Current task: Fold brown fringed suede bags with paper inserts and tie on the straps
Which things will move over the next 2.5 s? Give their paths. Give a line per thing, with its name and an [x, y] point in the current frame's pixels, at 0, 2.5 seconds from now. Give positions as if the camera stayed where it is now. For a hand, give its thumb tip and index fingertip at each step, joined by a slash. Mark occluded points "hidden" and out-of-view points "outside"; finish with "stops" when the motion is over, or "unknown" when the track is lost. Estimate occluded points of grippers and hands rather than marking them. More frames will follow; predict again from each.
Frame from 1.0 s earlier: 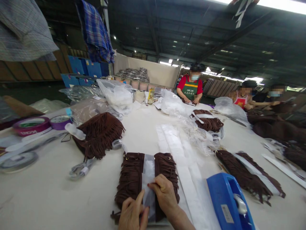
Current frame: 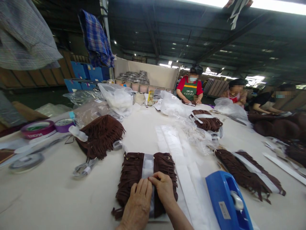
right hand: [150, 178]/[149, 181] [165, 189]/[163, 197]

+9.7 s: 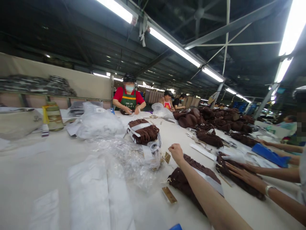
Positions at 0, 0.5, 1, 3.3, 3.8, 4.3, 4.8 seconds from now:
right hand: [168, 146]/[168, 145] [170, 135]/[169, 138] unknown

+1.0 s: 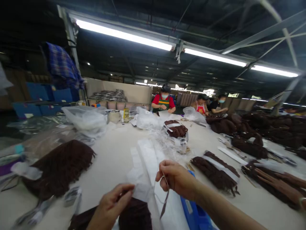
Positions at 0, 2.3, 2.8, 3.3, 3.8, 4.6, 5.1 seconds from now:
brown fringed suede bag: [117, 218] outside stops
brown hang tag with white string: [164, 206] outside outside outside outside outside outside
right hand: [159, 168]/[161, 171] outside outside outside outside outside outside

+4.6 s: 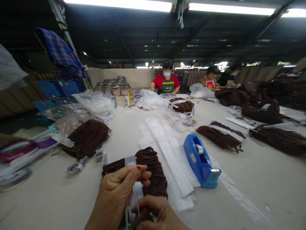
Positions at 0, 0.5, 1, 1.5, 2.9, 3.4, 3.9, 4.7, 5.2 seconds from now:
brown hang tag with white string: [141, 218] [154, 215] [151, 210] [148, 223] [126, 208] [113, 189] [105, 177] [108, 167] [105, 170]
left hand: [141, 167]/[144, 169] [133, 166]/[135, 160] [129, 163]/[129, 158] [131, 163]/[133, 160] [123, 192]/[129, 194] unknown
right hand: outside/[133, 214] outside/[148, 212] [151, 229]/[152, 216] outside/[145, 228] unknown

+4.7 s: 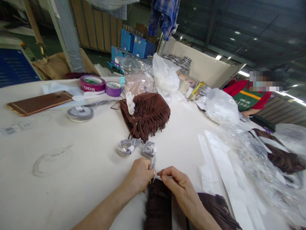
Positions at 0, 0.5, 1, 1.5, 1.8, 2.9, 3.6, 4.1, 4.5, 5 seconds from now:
brown fringed suede bag: [184, 212] [184, 212] [184, 212] [194, 227] [196, 228] [194, 229] outside [194, 229] outside outside
brown hang tag with white string: [160, 180] [156, 182] [176, 226] outside outside outside outside stops
coiled wrapped bag strap: [149, 150] [148, 150] [151, 156] [156, 154] [156, 152] [157, 153] [155, 151] stops
left hand: [152, 171]/[151, 175] [151, 172]/[149, 174] [152, 178]/[152, 179] [164, 180]/[159, 175] [166, 177]/[161, 174] [165, 179]/[160, 176] [166, 176]/[160, 175] [166, 175]/[158, 173] stops
right hand: [163, 175]/[161, 182] [159, 179]/[158, 187] [164, 185]/[163, 193] [174, 189]/[171, 195] [175, 189]/[172, 194] [171, 193]/[167, 194] [174, 194]/[168, 195] [175, 188]/[170, 188] [173, 192]/[168, 193] [175, 194]/[166, 196]

